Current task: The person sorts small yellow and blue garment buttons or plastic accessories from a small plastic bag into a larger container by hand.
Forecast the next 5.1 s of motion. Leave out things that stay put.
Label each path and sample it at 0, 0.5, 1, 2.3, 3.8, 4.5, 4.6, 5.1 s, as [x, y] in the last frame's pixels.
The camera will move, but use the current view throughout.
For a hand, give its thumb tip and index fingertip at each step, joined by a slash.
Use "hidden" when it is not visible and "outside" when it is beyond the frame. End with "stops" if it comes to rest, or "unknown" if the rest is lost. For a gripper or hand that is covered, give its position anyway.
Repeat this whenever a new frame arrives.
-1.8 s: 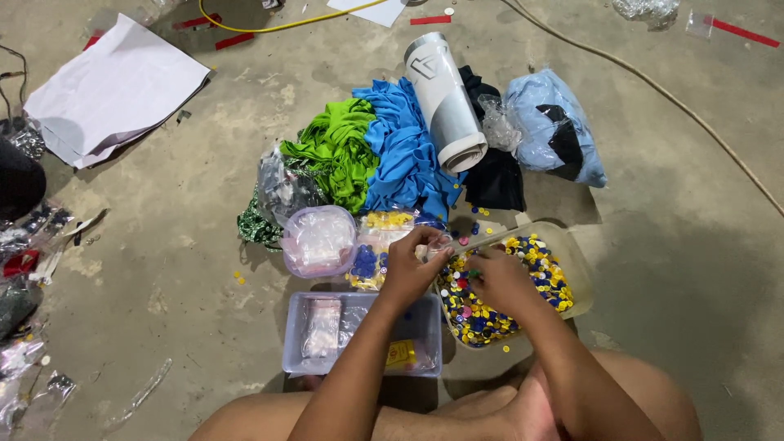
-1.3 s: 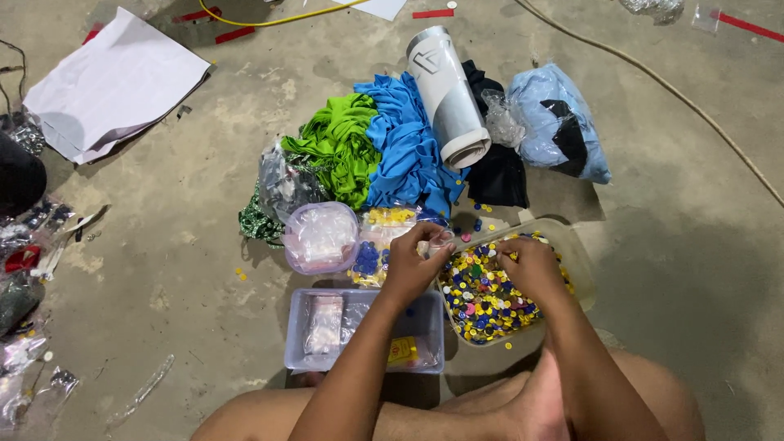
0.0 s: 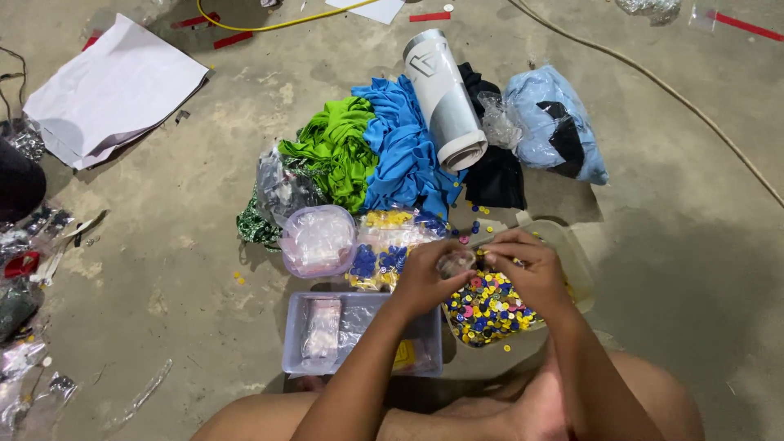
small clear plastic bag: [454, 263] [439, 252] [441, 254] [442, 257] [437, 253] [451, 263] [454, 264] [445, 258]
left hand: [471, 277]/[465, 251] [457, 253]/[447, 238] [459, 256]/[450, 242] [458, 263]/[451, 245] [455, 258]/[447, 240] [469, 272]/[462, 250] [467, 276]/[464, 251] [463, 267]/[454, 247]
right hand: [484, 257]/[482, 248] [455, 283]/[460, 279] [453, 279]/[462, 281] [502, 261]/[501, 253] [483, 324]/[493, 316] [482, 249]/[489, 252] [462, 269]/[475, 257] [516, 260]/[514, 249]

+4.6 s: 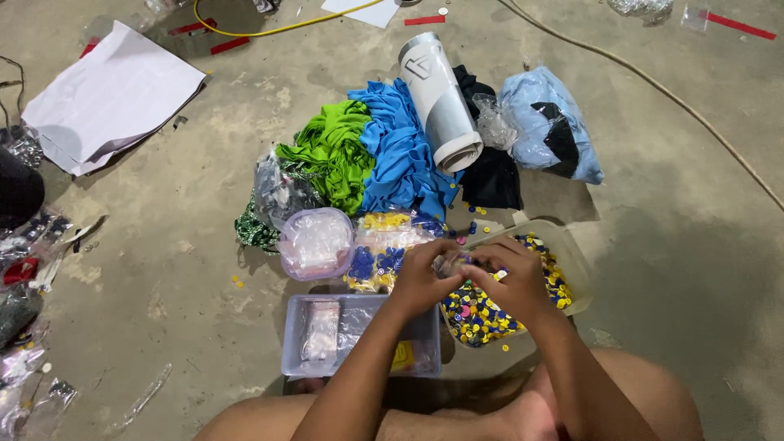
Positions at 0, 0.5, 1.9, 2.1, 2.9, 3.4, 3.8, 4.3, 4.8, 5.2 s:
left hand: [463, 275]/[460, 250] [460, 266]/[450, 247] [455, 263]/[447, 247] stops
right hand: [458, 268]/[471, 255] [513, 259]/[510, 248] [541, 256]/[533, 247] [527, 267]/[522, 260] [518, 265]/[509, 254] [518, 265]/[510, 257] [534, 291]/[525, 289] [523, 270]/[524, 250] [519, 266]/[517, 252] [523, 266]/[516, 260]

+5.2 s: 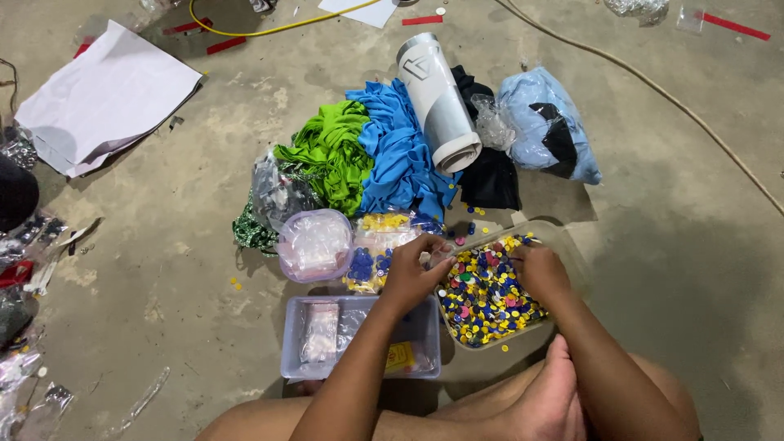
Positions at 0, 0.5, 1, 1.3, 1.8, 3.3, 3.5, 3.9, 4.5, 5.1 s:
small clear plastic bag: [437, 256] [463, 273] [457, 267] [437, 256] [434, 255] [454, 266] [442, 258] [439, 258] [440, 258] [450, 263]
left hand: [452, 261]/[446, 248] [480, 285]/[475, 265] [475, 279]/[468, 258] [454, 262]/[446, 246] [451, 260]/[443, 245] [470, 275]/[464, 256] [461, 267]/[452, 247] [456, 263]/[448, 246] [457, 262]/[451, 247] [470, 273]/[461, 254]
right hand: [520, 266]/[514, 259] [501, 262]/[501, 250] [486, 257]/[492, 246] [505, 279]/[506, 273] [525, 284]/[519, 268] [479, 263]/[472, 244] [519, 258]/[516, 246] [518, 267]/[515, 259] [508, 268]/[508, 262] [501, 246]/[501, 238]

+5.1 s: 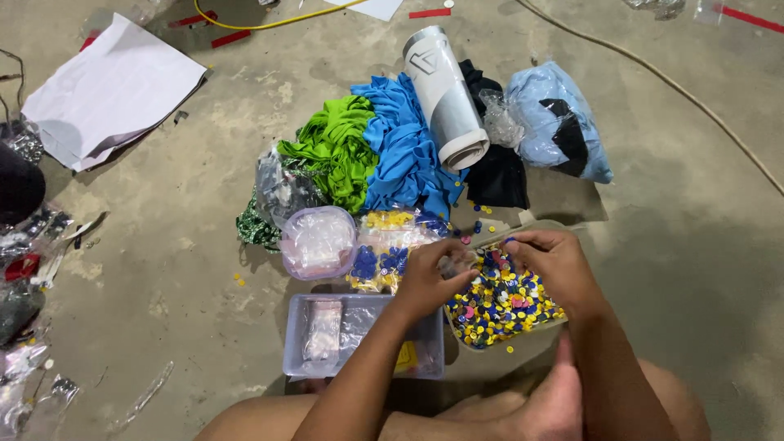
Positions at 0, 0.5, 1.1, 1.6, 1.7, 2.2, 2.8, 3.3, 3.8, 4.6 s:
left hand: [476, 273]/[467, 254] [467, 270]/[462, 249] [468, 267]/[463, 251] [469, 268]/[463, 254] [469, 268]/[464, 254] [472, 276]/[468, 256] [469, 268]/[462, 250] [466, 264]/[458, 245] stops
right hand: [508, 246]/[508, 237] [506, 238]/[507, 229] [495, 280]/[492, 275] [499, 272]/[496, 264] [498, 268]/[496, 258] [472, 276]/[472, 262] [508, 242]/[508, 238] [497, 262]/[492, 251] [497, 261]/[494, 253] [490, 259]/[487, 255]

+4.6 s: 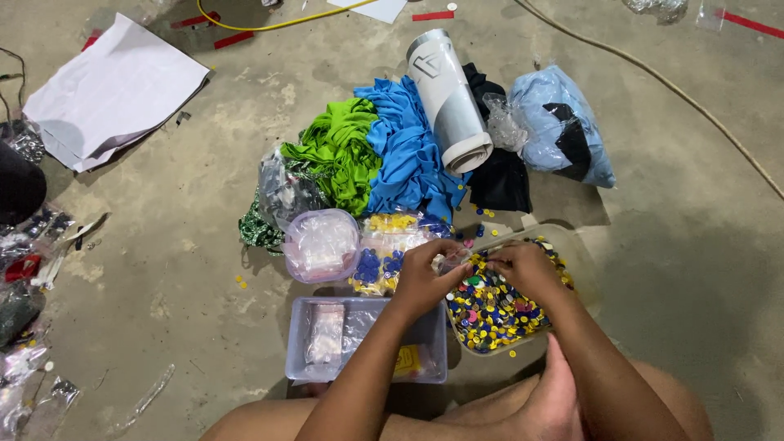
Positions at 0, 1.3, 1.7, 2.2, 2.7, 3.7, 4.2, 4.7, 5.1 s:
left hand: [468, 265]/[461, 251] [470, 268]/[460, 254] [470, 266]/[459, 254] [469, 268]/[461, 254] [470, 269]/[463, 256] [473, 276]/[470, 264] [472, 277]/[468, 258] [457, 247]/[458, 227] [459, 248]/[460, 243]
right hand: [491, 263]/[488, 259] [472, 277]/[467, 274] [473, 275]/[471, 274] [471, 286]/[469, 278] [470, 284]/[475, 287] [468, 265]/[469, 268] [485, 254]/[484, 253] [472, 277]/[468, 275] [486, 270]/[484, 263]

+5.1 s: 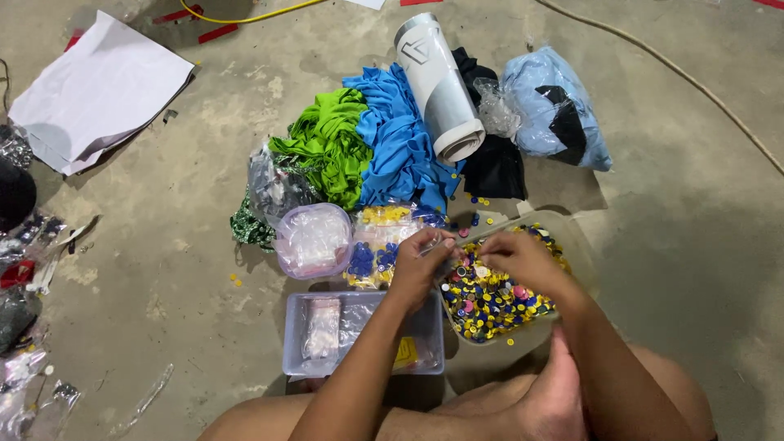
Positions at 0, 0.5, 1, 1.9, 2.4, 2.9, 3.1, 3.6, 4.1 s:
small clear plastic bag: [441, 258] [437, 264] [436, 265] [468, 272] [441, 257] [442, 258] [443, 258] [448, 264] [467, 280]
left hand: [453, 240]/[454, 235] [439, 231]/[442, 234] [444, 236]/[446, 238] [487, 278]/[479, 270] [468, 257]/[459, 252] [465, 256]/[451, 259] [465, 257]/[450, 259] [473, 265]/[458, 264] [495, 282]/[478, 282]
right hand: [482, 261]/[480, 254] [498, 286]/[512, 286] [499, 287]/[501, 280] [482, 265]/[475, 260] [524, 264]/[525, 253] [515, 287]/[508, 274] [507, 290]/[507, 276] [511, 260]/[508, 252] [474, 271]/[467, 262]

